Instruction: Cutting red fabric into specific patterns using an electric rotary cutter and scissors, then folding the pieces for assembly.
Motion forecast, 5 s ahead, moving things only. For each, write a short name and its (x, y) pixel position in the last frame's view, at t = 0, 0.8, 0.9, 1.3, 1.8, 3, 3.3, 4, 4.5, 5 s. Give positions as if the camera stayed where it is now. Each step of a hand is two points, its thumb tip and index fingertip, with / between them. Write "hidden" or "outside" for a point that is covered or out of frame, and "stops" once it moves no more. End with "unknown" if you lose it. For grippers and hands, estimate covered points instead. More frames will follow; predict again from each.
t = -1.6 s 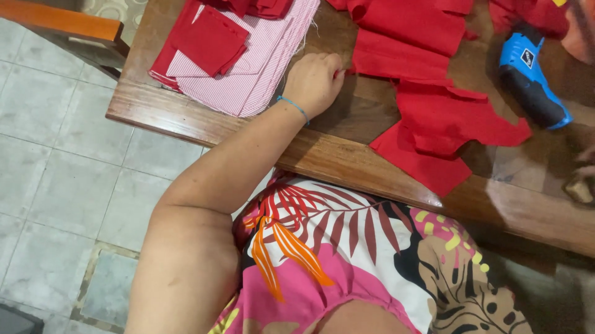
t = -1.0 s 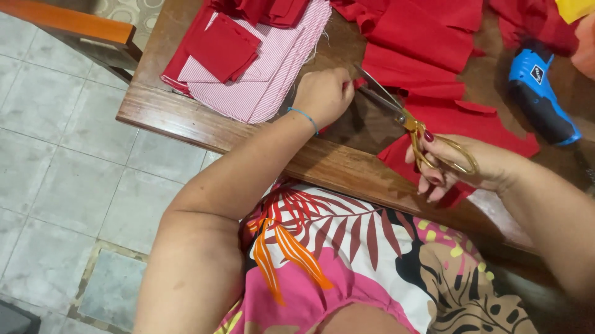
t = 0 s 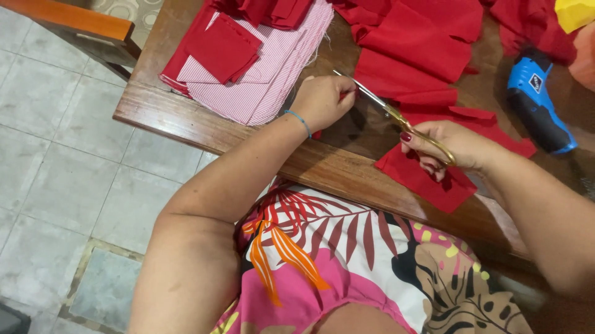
gold-handled scissors: (396, 116) (423, 138) (419, 142) (390, 129) (370, 120) (478, 76) (464, 86) (472, 84) (475, 83) (546, 70)
large red fabric: (418, 45) (430, 47) (424, 52) (425, 50) (420, 47) (413, 53) (404, 57) (412, 61) stops
left hand: (349, 94)/(347, 99) (353, 90)/(352, 97) (352, 89)/(354, 94) (337, 91)/(332, 92) (337, 89)/(335, 85) (334, 47)/(344, 37) (310, 84)/(328, 62) unknown
right hand: (403, 139)/(406, 153) (455, 169)/(420, 173) (457, 176)/(410, 174) (413, 173)/(383, 163) (387, 164)/(372, 154) (476, 119)/(457, 113) (463, 124)/(447, 119) (470, 128)/(456, 117) (483, 127)/(459, 115) (517, 99)/(506, 95)

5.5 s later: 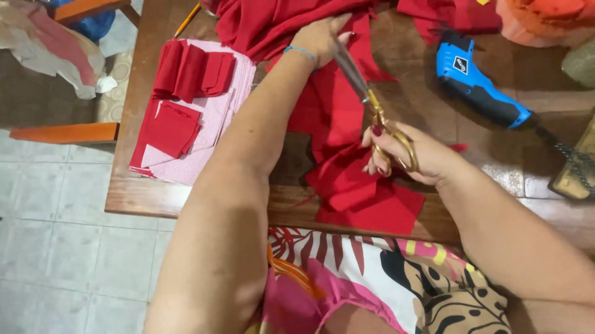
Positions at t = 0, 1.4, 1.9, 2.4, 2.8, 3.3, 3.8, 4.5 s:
gold-handled scissors: (374, 104) (409, 110) (417, 118) (405, 121) (399, 125) (401, 130) (406, 124) (404, 114)
large red fabric: (337, 65) (293, 139) (293, 139) (293, 139) (292, 153) (306, 139) (318, 123) (313, 106)
irregular red fabric offcut: (346, 172) (368, 168) (360, 169) (315, 162) (331, 258) (342, 256) (336, 184) (323, 156)
left hand: (351, 34)/(349, 12) (350, 150)/(351, 146) (345, 150)/(341, 147) (294, 161)/(299, 165) (304, 287)/(314, 284) (319, 286)/(337, 284) (326, 154)/(331, 151) outside
right hand: (371, 134)/(366, 147) (385, 104)/(397, 90) (384, 94)/(403, 97) (379, 107)/(392, 90) (373, 114)/(382, 102) (374, 118)/(388, 107) (378, 108)/(394, 94) (381, 109)/(384, 100)

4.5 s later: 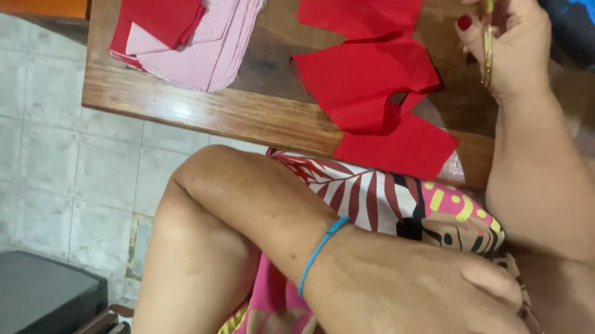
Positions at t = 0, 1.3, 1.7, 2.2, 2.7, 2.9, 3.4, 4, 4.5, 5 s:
gold-handled scissors: (487, 32) (483, 15) (486, 17) (508, 75) (522, 94) (501, 88) (468, 78) (458, 77) (458, 82) (448, 77)
irregular red fabric offcut: (364, 79) (372, 79) (378, 106) (374, 110) stops
left hand: (464, 311)/(492, 301) (370, 125)/(378, 117) (372, 153)/(379, 152) (362, 140)/(369, 138) (356, 142)/(362, 136) (356, 143)/(360, 139) (351, 145)/(354, 145) (353, 148)/(356, 146) (354, 152)/(357, 146) (355, 153)/(357, 148)
right hand: (458, 22)/(468, 9) (449, 39)/(451, 12) (452, 32)/(462, 5) (509, 113)/(491, 96) (540, 122)/(517, 119) (521, 117)/(497, 107) (490, 109)/(470, 97) (480, 108)/(463, 96) (473, 111)/(464, 105) (469, 106)/(458, 103)

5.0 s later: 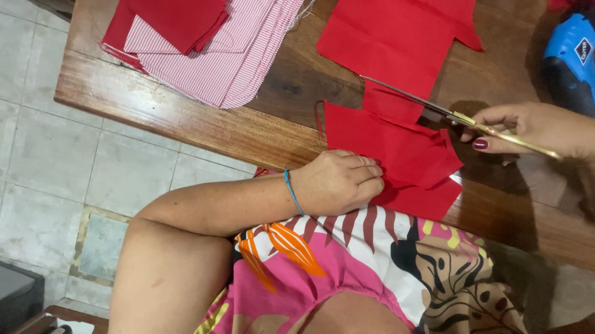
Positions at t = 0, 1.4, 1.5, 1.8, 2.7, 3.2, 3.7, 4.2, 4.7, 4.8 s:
gold-handled scissors: (462, 119) (426, 109) (428, 108) (479, 110) (576, 149) outside outside (544, 134) outside outside
large red fabric: (392, 37) (392, 37) (392, 37) (392, 37) (392, 37) (392, 37) (392, 37) (392, 37) outside outside
irregular red fabric offcut: (392, 147) (395, 147) (396, 147) (408, 125) (428, 104) (449, 117) hidden hidden hidden hidden
left hand: (378, 190)/(378, 184) (380, 186)/(380, 183) (379, 182)/(380, 181) (380, 119)/(385, 117) (476, 67)/(476, 71) (446, 65)/(456, 56) (399, 48)/(411, 33) (392, 37)/(409, 19) (397, 33)/(416, 3) (391, 42)/outside
right hand: (478, 150)/(466, 144) (435, 136)/(445, 140) (440, 138)/(447, 136) (477, 148)/(486, 131) (520, 150)/(554, 100) (470, 102)/(475, 86) unknown

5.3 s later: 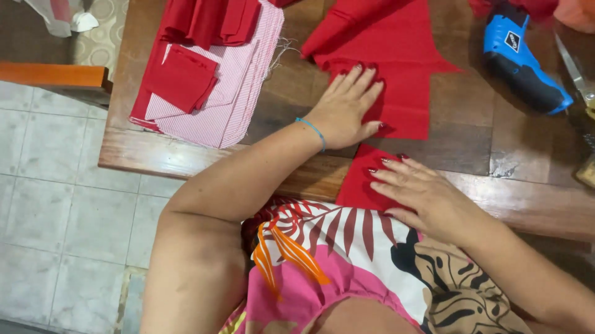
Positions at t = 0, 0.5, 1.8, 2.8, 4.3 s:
large red fabric: (390, 56) (398, 78) (402, 91) (381, 97) (390, 85)
red trapezoid fabric piece: (374, 178) (456, 181) (530, 155) stops
left hand: (380, 125)/(381, 83) (365, 65)/(369, 24) (364, 29)/(387, 22) (309, 151)/(331, 147) (384, 189)/(386, 144)
right hand: (390, 212)/(373, 185) (467, 212)/(452, 182) (398, 185)/(392, 182) (404, 93)/(398, 86) (359, 172)/(365, 133)

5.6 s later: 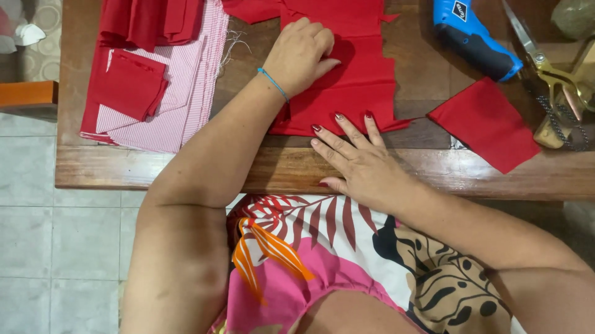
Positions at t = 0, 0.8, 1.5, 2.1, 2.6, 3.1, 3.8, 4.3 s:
large red fabric: (342, 65) (338, 69) (337, 73) (333, 50) stops
red trapezoid fabric piece: (485, 123) (485, 123) (485, 123) (485, 123) (485, 123) (485, 123) (476, 137) hidden
left hand: (338, 63)/(323, 51) (329, 59)/(326, 59) (327, 53)/(326, 44) (357, 113)/(378, 89) (358, 121)/(382, 91) (360, 130)/(383, 93) (359, 129)/(379, 91) (362, 132)/(383, 91)
right hand: (322, 184)/(313, 141) (322, 183)/(312, 142) (323, 184)/(312, 141) (323, 183)/(313, 141) (347, 187)/(336, 144) (358, 183)/(347, 148) (480, 112)/(463, 100) unknown

